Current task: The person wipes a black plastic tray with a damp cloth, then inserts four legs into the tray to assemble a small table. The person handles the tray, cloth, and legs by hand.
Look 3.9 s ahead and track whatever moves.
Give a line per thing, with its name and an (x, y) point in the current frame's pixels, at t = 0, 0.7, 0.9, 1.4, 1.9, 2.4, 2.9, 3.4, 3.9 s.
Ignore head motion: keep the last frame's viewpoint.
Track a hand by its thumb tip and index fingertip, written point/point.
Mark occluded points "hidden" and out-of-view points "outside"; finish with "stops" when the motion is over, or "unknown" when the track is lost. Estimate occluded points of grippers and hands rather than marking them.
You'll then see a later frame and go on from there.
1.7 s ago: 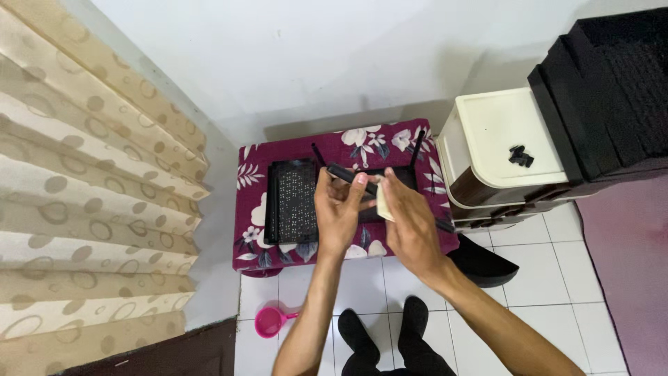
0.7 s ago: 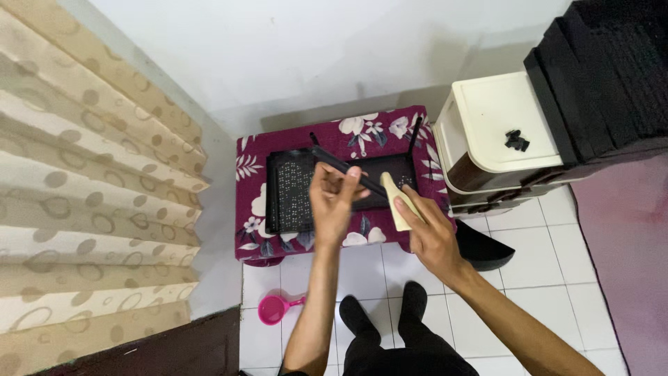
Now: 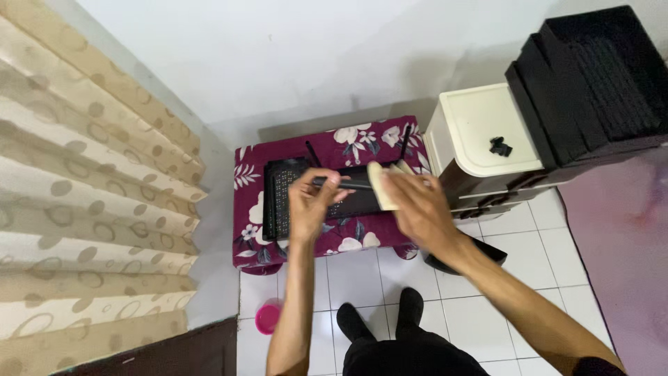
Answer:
pale yellow cloth: (384, 186) (397, 180) (397, 182) (424, 164) (479, 188) (464, 240) (445, 229) stops
black plastic table leg: (371, 187) (386, 178) (389, 181) (390, 196) (424, 216) (437, 209) (400, 214) (348, 234) (352, 221)
black plastic tray with legs: (361, 190) (361, 190) (361, 190) (361, 190) (361, 190) (361, 190) (361, 190) (361, 190) (303, 187)
left hand: (338, 179)/(341, 176) (347, 195)/(343, 185) (351, 203)/(351, 184) (350, 214)/(358, 218) (387, 236)/(393, 234) (413, 233)/(416, 228) (382, 245)/(383, 241) (325, 258)/(324, 256) (335, 228)/(307, 216)
right hand: (394, 200)/(381, 177) (408, 182)/(383, 171) (409, 180)/(386, 168) (440, 179)/(422, 160) (488, 205)/(487, 184) (473, 235)/(473, 230) (391, 221)/(396, 215) (343, 236)/(340, 227) (349, 226)/(343, 218)

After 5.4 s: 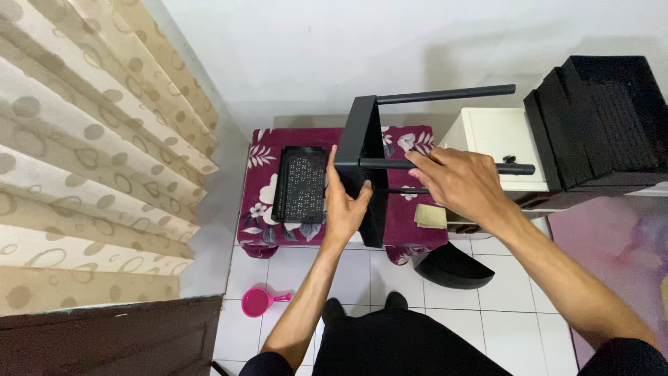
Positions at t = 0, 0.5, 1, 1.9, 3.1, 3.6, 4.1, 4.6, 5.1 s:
black plastic table leg: (447, 166) (461, 176) (410, 128) (293, 111) (451, 201) (290, 157) (291, 182) (301, 193) (304, 189)
black plastic tray with legs: (363, 167) (373, 163) (374, 171) (373, 168) (398, 162) (362, 197) (359, 176) (359, 186) (357, 185)
left hand: (369, 182)/(334, 143) (382, 188)/(351, 145) (361, 166)/(328, 140) (385, 211)/(344, 194) (370, 207)/(362, 192) (328, 200)/(300, 182) (323, 190)/(301, 178) (322, 199)/(306, 187) (253, 209)/(250, 204)
right hand: (413, 175)/(413, 158) (419, 182)/(420, 169) (413, 182)/(416, 162) (419, 207)/(433, 188) (425, 211)/(438, 185) (412, 206)/(419, 191) (394, 200)/(408, 179) (395, 205)/(408, 191) (305, 214)/(305, 210)

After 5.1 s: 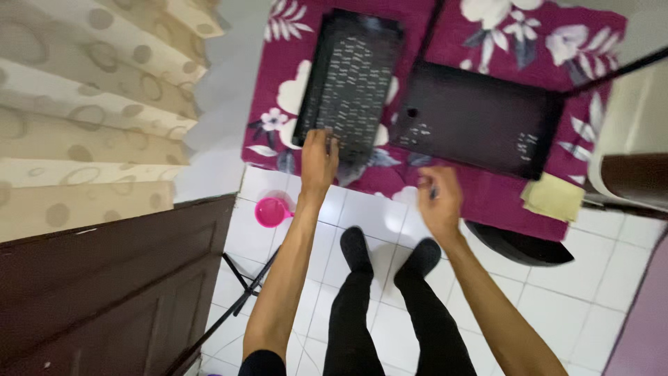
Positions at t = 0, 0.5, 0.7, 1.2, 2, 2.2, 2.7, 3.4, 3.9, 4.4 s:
pale yellow cloth: (553, 197) (553, 197) (553, 197) (553, 197) (592, 184) (625, 176) (582, 136) (515, 202) (575, 225) (564, 158)
black plastic table leg: (320, 81) (320, 93) (347, 107) (460, 189) (525, 194) (529, 206) (507, 202) (496, 146) (520, 145) (545, 162)
left hand: (334, 142)/(331, 132) (317, 139)/(309, 113) (352, 163)/(343, 141) (507, 206)/(515, 188) (629, 213)/(631, 206) (632, 233)/(631, 217) (632, 259)/(632, 225) (597, 210)/(592, 200) outside outside/(661, 220)
right hand: (422, 178)/(423, 171) (354, 170)/(353, 159) (361, 162)/(367, 145) (488, 230)/(497, 219) outside outside outside (619, 314)/(642, 306) outside outside

